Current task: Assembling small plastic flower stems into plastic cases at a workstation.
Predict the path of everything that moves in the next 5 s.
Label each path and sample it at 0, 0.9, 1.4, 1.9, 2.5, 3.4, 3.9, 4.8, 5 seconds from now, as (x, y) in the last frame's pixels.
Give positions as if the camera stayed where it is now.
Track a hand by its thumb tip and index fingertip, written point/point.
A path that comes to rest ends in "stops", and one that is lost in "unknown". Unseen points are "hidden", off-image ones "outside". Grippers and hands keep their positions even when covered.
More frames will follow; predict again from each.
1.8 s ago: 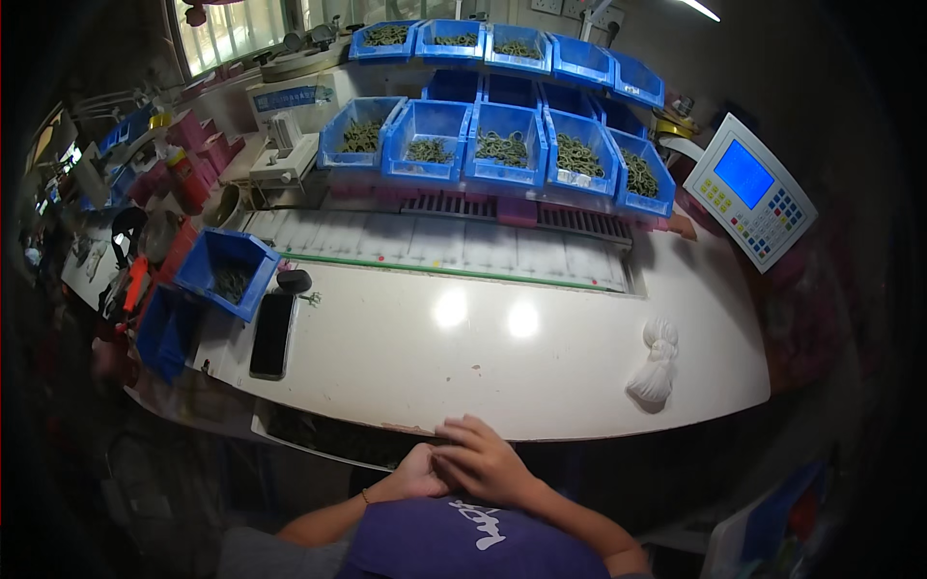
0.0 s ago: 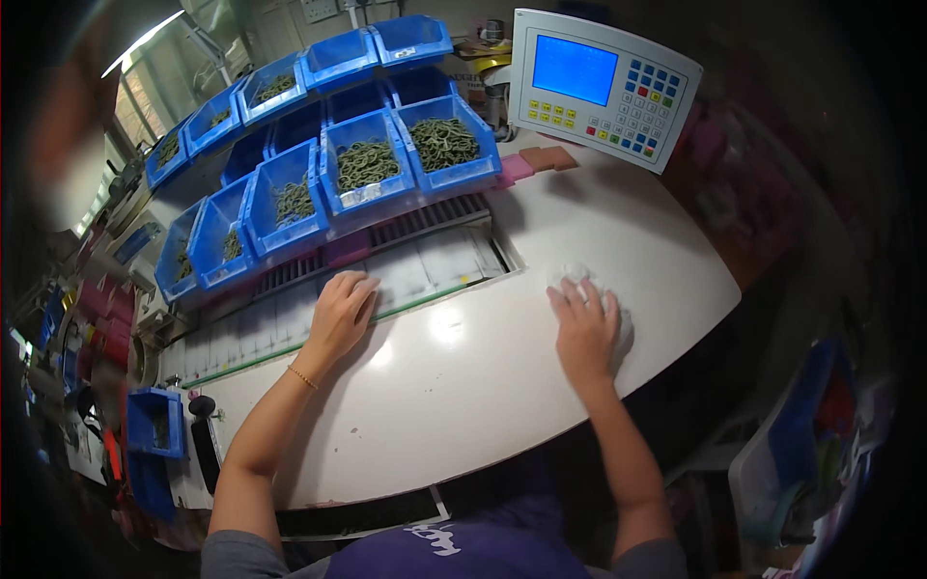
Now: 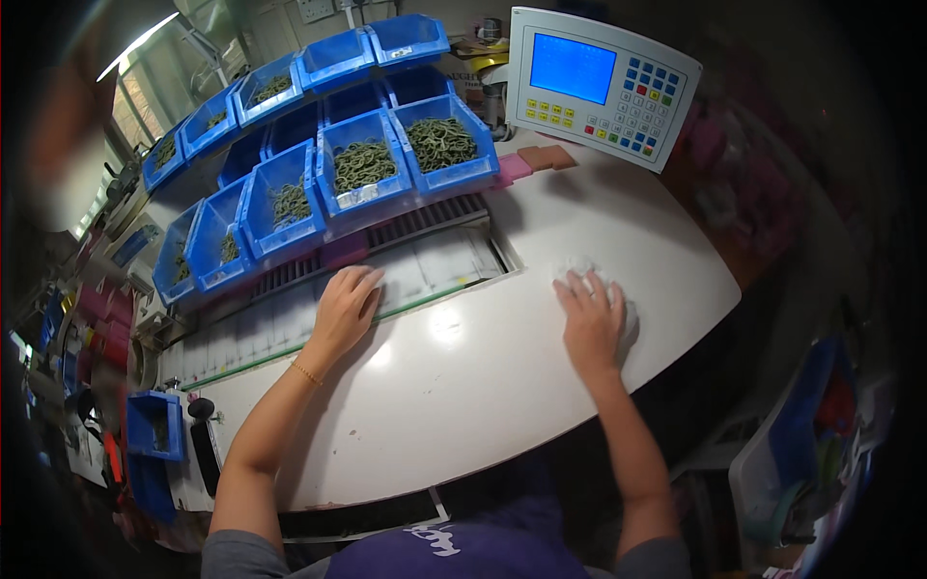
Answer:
white knotted cloth powder pouch: (597, 300) (682, 274) stops
row of pink rubber molds: (508, 171) (477, 212) (481, 219) (502, 340) (395, 312) (379, 323) stops
plain tan rubber mold: (556, 156) hidden hidden (619, 322) (521, 302) (522, 285) (591, 317) (491, 331) (491, 331)
tan rubber mold with green mark: (535, 158) hidden hidden hidden (482, 302) (479, 309) stops
left hand: (378, 293)/(381, 276) (394, 268)/(379, 241) (437, 269)/(416, 231) (477, 371)/(450, 319) (370, 354)/(358, 279) (398, 387)/(394, 355) (451, 460)/(458, 428) (509, 364)/(498, 303) (510, 364)/(488, 300)
right hand: (572, 308)/(563, 287) (488, 209)/(505, 167) (522, 184)/(529, 176) (569, 319)/(593, 294) (491, 323)/(507, 286) (573, 314)/(588, 257) (577, 342)/(602, 284) (492, 340)/(489, 294) (506, 320)/(490, 291)

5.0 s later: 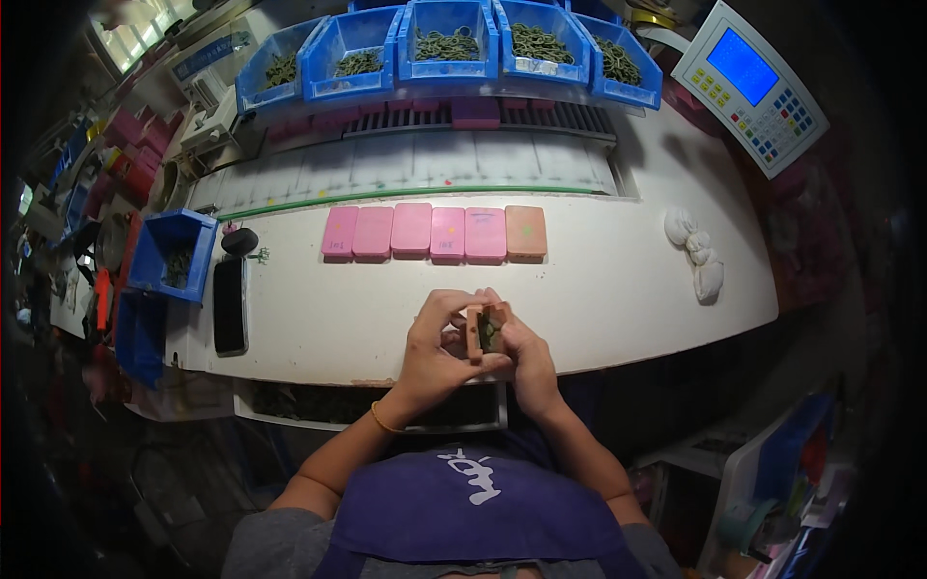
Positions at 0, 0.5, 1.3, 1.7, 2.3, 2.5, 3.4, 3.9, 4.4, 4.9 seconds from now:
plain tan rubber mold: (487, 331) (467, 340) (430, 410) stops
single pink rubber mold: (475, 111) (475, 111) (426, 187) (479, 289) (480, 292) (477, 289) (412, 193) (425, 189) (425, 188) (412, 191)
green Y-shaped molded stem: (490, 331) (470, 337) hidden hidden hidden hidden hidden hidden hidden hidden
left hand: (507, 365)/(484, 301) (471, 370)/(438, 330) (437, 201)/(413, 164) (454, 255)/(472, 279) (475, 310)/(473, 287) (470, 306)/(471, 283) (427, 199)/(413, 170) (436, 197)/(424, 166) (430, 201)/(422, 168) (382, 305)/(376, 265)
right hand: (502, 320)/(486, 292) (485, 316)/(471, 321) (511, 277)/(509, 294) (484, 276)/(490, 242) (484, 311)/(479, 275) (477, 303)/(478, 272) (479, 295)/(476, 288) (481, 295)/(478, 288) (481, 296)/(478, 290) (484, 299)/(489, 270)

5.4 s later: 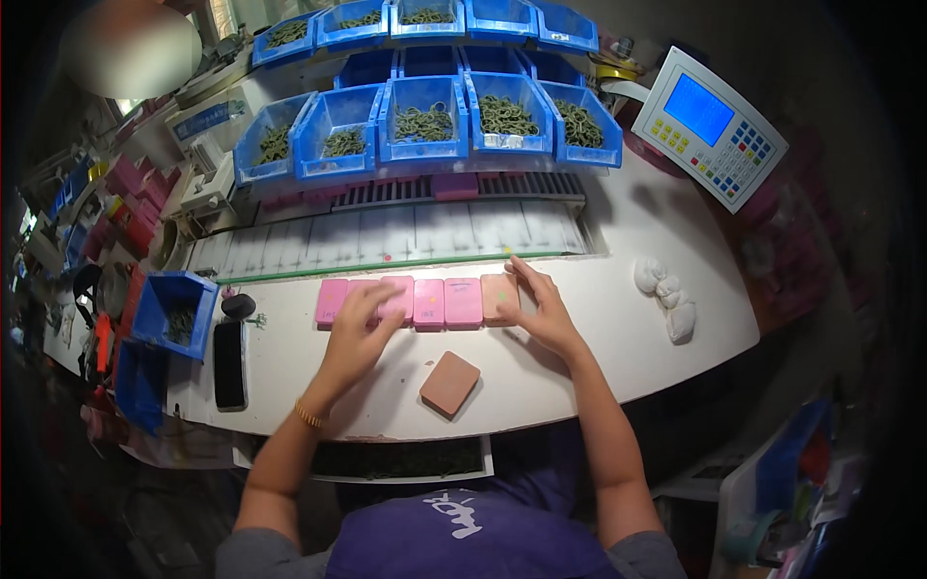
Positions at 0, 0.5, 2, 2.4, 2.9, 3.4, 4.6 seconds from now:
green Y-shaped molded stem: hidden hidden hidden hidden hidden (469, 365) (435, 378)
left hand: (401, 316)/(400, 291) (454, 204)/(440, 168) (454, 206)/(447, 173) (438, 294)/(436, 260) (473, 385)/(451, 347) (438, 407)/(414, 370) (430, 377)/(424, 390)
right hand: (496, 316)/(512, 258) (511, 282)/(513, 261) (515, 279)/(509, 270) (503, 332)/(515, 258) (499, 337)/(521, 294) (488, 358)/(476, 344) (477, 381)/(468, 350)

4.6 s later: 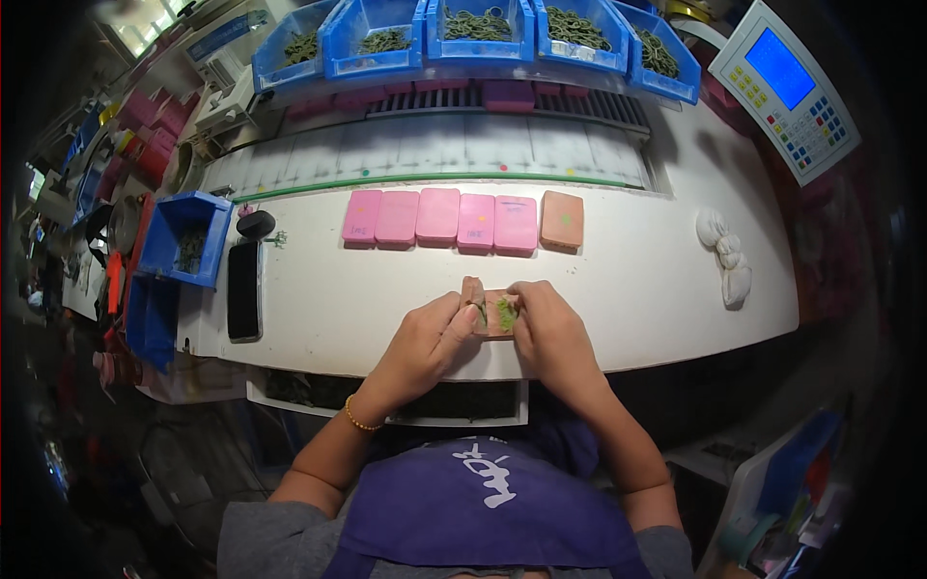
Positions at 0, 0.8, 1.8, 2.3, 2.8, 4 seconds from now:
white knotted cloth powder pouch: (727, 256) (727, 256) (727, 256) (718, 243) (513, 296) (634, 274)
plain tan rubber mold: (491, 311) (506, 305) (493, 342) (453, 316) (484, 341) (472, 282)
green Y-shaped molded stem: (479, 311) (508, 307) (560, 280) stops
left hand: (472, 309)/(462, 323) (489, 296)/(496, 313) (491, 329)/(496, 292) (409, 247)/(480, 270) (455, 247)/(513, 269) (428, 245)/(490, 278)
right hand: (522, 317)/(516, 280) (523, 303)/(527, 308) (511, 344)/(519, 326) (729, 255)/(727, 212) (534, 339)/(505, 306) (621, 312)/(617, 274)

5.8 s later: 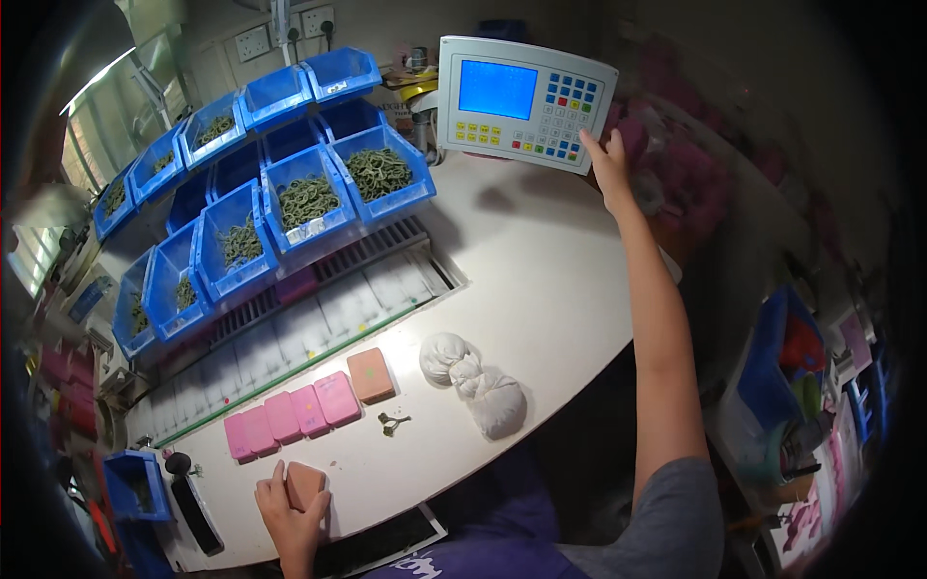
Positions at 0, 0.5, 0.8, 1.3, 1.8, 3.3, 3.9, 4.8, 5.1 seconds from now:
plain tan rubber mold: (304, 486) (241, 465) (204, 374) (140, 441) (140, 441) (140, 441) (140, 441) hidden hidden
tan rubber mold with green mark: (371, 375) (371, 375) (371, 375) (375, 368) (351, 472) (336, 482) (363, 471) (356, 481) (359, 509)
green Y-shaped molded stem: hidden hidden hidden hidden hidden (318, 479) (360, 478) (360, 446) (362, 444)
left hand: (323, 500)/(282, 464) (292, 458)/(264, 447) (243, 353)/(218, 360) (274, 406)/(255, 393) (364, 487)/(349, 445) (305, 474)/(318, 487) (351, 476)/(360, 458) (350, 493)/(335, 489) (333, 504)/(321, 491)
right hand: (590, 132)/(602, 125) (544, 233)/(564, 198) (461, 414)/(445, 400) (391, 391)/(367, 332) (377, 501)/(356, 442) (372, 488)/(355, 459) (374, 471)/(375, 460) (375, 441)/(378, 432) (385, 496)/(386, 472)

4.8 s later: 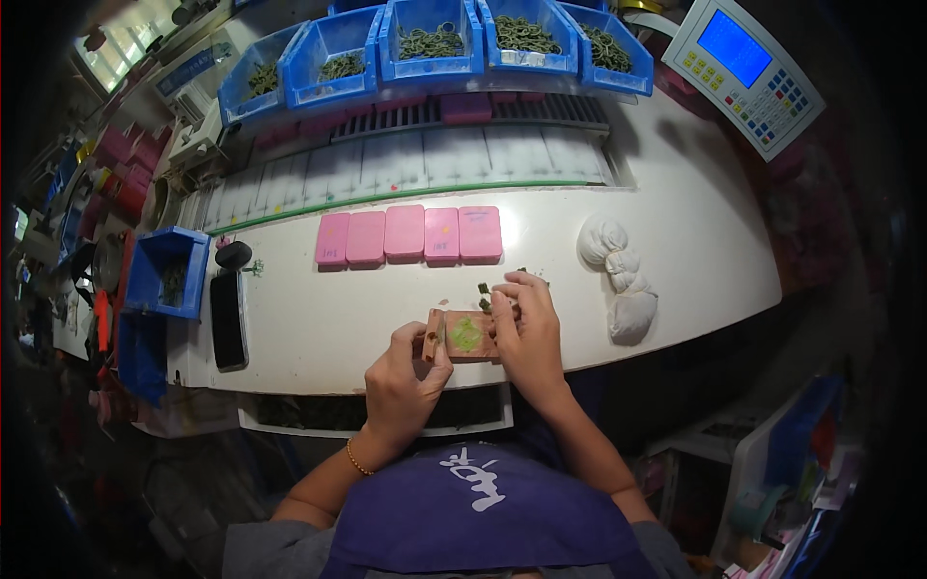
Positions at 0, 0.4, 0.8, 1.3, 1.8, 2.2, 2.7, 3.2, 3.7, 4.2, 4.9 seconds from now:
white knotted cloth powder pouch: (620, 278) (620, 278) (620, 278) (610, 264) (461, 301) (474, 330) (600, 262) (615, 274) stops
tan rubber mold with green mark: (459, 334) (451, 368) (414, 341) (414, 347) (435, 354) (437, 310) (464, 302) (498, 330) (412, 299) (342, 235) (277, 173)
left hand: (444, 346)/(429, 336) (426, 352)/(413, 333) (358, 308)/(436, 312) (423, 332)/(429, 308) (398, 280)/(472, 310) (391, 273)/(459, 296) (426, 281)/(480, 291) (490, 343)/(488, 316) (426, 318)/(414, 297) (335, 253)/(322, 234) (476, 259)/(470, 198)
right hand: (498, 298)/(502, 290) (483, 363)/(494, 337) (482, 370)/(491, 350) (613, 280)/(619, 238) (495, 338)/(468, 319) (499, 383)/(474, 348) (597, 290)/(593, 252) (504, 344)/(508, 319) (521, 334)/(515, 312) (550, 316)/(541, 306) (491, 333)/(490, 297)

